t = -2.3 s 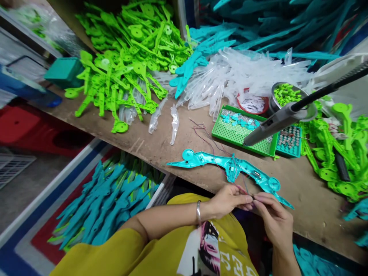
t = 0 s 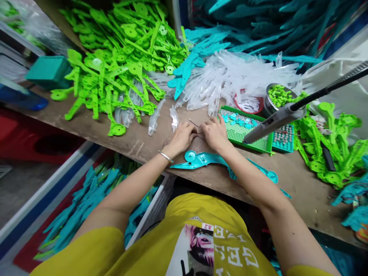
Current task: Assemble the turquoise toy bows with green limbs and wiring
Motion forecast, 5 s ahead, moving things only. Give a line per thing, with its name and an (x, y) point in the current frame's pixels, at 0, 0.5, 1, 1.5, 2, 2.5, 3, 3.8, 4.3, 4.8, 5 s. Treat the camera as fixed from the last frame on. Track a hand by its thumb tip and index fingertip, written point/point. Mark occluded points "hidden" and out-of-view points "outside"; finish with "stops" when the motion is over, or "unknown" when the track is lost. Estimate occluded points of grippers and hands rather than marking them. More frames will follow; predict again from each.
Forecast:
thin wire harness with LEDs: (198, 134) (208, 139) (213, 148) (271, 167) (252, 185) (245, 180) (240, 172) (244, 167) (244, 168) (240, 168) (240, 170)
left hand: (195, 134)/(197, 134) (205, 143)/(204, 126) (213, 150)/(214, 127) (202, 148)/(205, 138) (182, 151)/(179, 149) (237, 183)/(242, 185) (235, 171)/(238, 170) (237, 181)/(236, 150) (237, 182)/(238, 154) (231, 168)/(226, 167) (235, 166)/(230, 168)
right hand: (204, 129)/(200, 130) (212, 133)/(213, 127) (217, 149)/(215, 150) (367, 183)/(356, 157) (366, 210)/(351, 193) (255, 195)/(254, 170) (247, 176)/(240, 173) (254, 169)/(250, 168) (247, 169)/(243, 169) (245, 168)/(238, 168) (248, 172)/(239, 171)

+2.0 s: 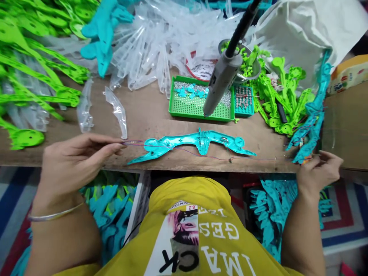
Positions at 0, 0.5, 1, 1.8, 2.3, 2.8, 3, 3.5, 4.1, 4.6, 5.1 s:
turquoise bow body half: (202, 141) (202, 141) (202, 141) (204, 141) (204, 143) (202, 142) (202, 144) (202, 145) (203, 149) stops
thin wire harness with LEDs: (213, 156) (206, 153) (204, 147) (211, 140) (211, 142) (207, 143) (207, 145) (208, 146) (207, 147) stops
left hand: (123, 143)/(120, 141) (197, 160)/(203, 160) (198, 148)/(201, 145) (207, 156)/(199, 126) (206, 158)/(200, 129) (194, 146)/(191, 146) (197, 142)/(195, 146) (199, 144)/(195, 146) (198, 154)/(198, 157) (195, 152)/(196, 155) (195, 150)/(196, 152)
right hand: (302, 148)/(293, 138) (217, 165)/(210, 141) (211, 149)/(205, 148) (220, 140)/(217, 141) (214, 142)/(212, 143) (212, 142)/(206, 143) (214, 145)/(207, 146) (215, 146)/(207, 147) (210, 147)/(207, 149) stops

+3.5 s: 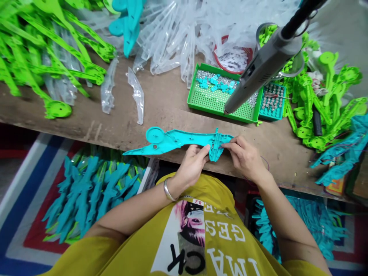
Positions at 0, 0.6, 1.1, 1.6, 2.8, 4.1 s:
thin wire harness with LEDs: (222, 146) (221, 147) (221, 148) (219, 149) (213, 145) (217, 140)
left hand: (214, 143)/(209, 144) (211, 153)/(209, 155) (208, 149)/(207, 152) (208, 147)/(208, 149) (198, 141)/(202, 141) (197, 143)/(200, 145)
right hand: (230, 148)/(221, 146) (224, 148)/(221, 149) (224, 150)/(220, 151) (223, 150)/(220, 151) (225, 153)/(215, 150) (225, 142)/(225, 131)

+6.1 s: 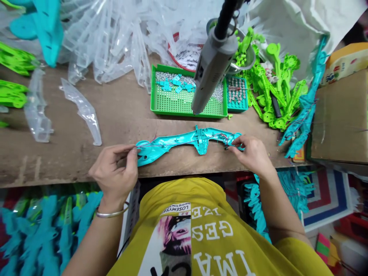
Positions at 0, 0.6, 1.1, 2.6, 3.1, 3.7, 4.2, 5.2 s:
turquoise bow body half: (201, 140) (201, 142) (202, 142) (211, 139) (203, 143) (203, 136) (204, 136) (206, 136)
thin wire harness with LEDs: (200, 140) (200, 140) (201, 140) (198, 137) (194, 139) (188, 130) (190, 128) (181, 125)
green bow limb: outside outside outside outside outside outside outside (81, 87)
left hand: (135, 150)/(132, 147) (137, 148)/(137, 147) (131, 148)/(126, 145) (119, 147)/(113, 146) (140, 150)/(139, 150) outside (1, 94)/outside outside
right hand: (230, 145)/(231, 145) (221, 140)/(222, 140) (225, 135)/(227, 129) (223, 140)/(224, 138) (151, 146)/(153, 140) (180, 147)/(185, 144) (183, 147)/(188, 142) (178, 138)/(182, 134)

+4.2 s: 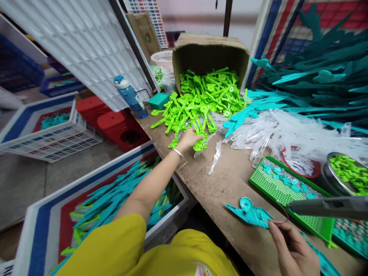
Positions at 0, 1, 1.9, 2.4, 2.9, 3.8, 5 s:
turquoise bow body half: (299, 239) (295, 239) (306, 252) (312, 252) (315, 256) (324, 271) (313, 261)
thin wire harness with LEDs: (284, 217) (269, 204) (284, 228) (283, 228) (282, 226) (281, 235) (277, 225)
green bow limb: (174, 142) (168, 125) (242, 187) (237, 183) (236, 188) (234, 200) (236, 201)
green bow limb: (195, 130) (224, 145) stops
left hand: (206, 138)/(199, 131) (185, 132)/(180, 126) (247, 190)/(240, 182) (243, 179)/(236, 177) (242, 186)/(233, 182) (240, 202)/(228, 195) (157, 176)/(147, 180)
right hand: (270, 229)/(271, 226) (262, 213)/(262, 210) (266, 217)/(263, 218) (266, 217)/(264, 219) (266, 217)/(264, 219) (267, 229)/(266, 232) (266, 226)/(265, 229)

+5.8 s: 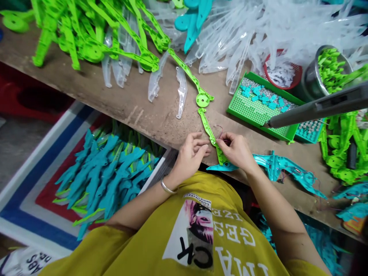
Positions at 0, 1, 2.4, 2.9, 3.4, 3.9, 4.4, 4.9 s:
thin wire harness with LEDs: (225, 138) (222, 138) (214, 136) (211, 132) (212, 131) (209, 129) stops
left hand: (208, 146)/(202, 136) (220, 142)/(213, 139) (216, 146)/(211, 131) (216, 139)/(208, 129) (216, 135)/(208, 129) stops
right hand: (217, 140)/(218, 145) (221, 144)/(219, 145) (214, 136)/(211, 137) (209, 134)/(209, 134) (216, 127)/(212, 126) (211, 127)/(207, 128) (214, 129)/(209, 128) (210, 129)/(203, 129)

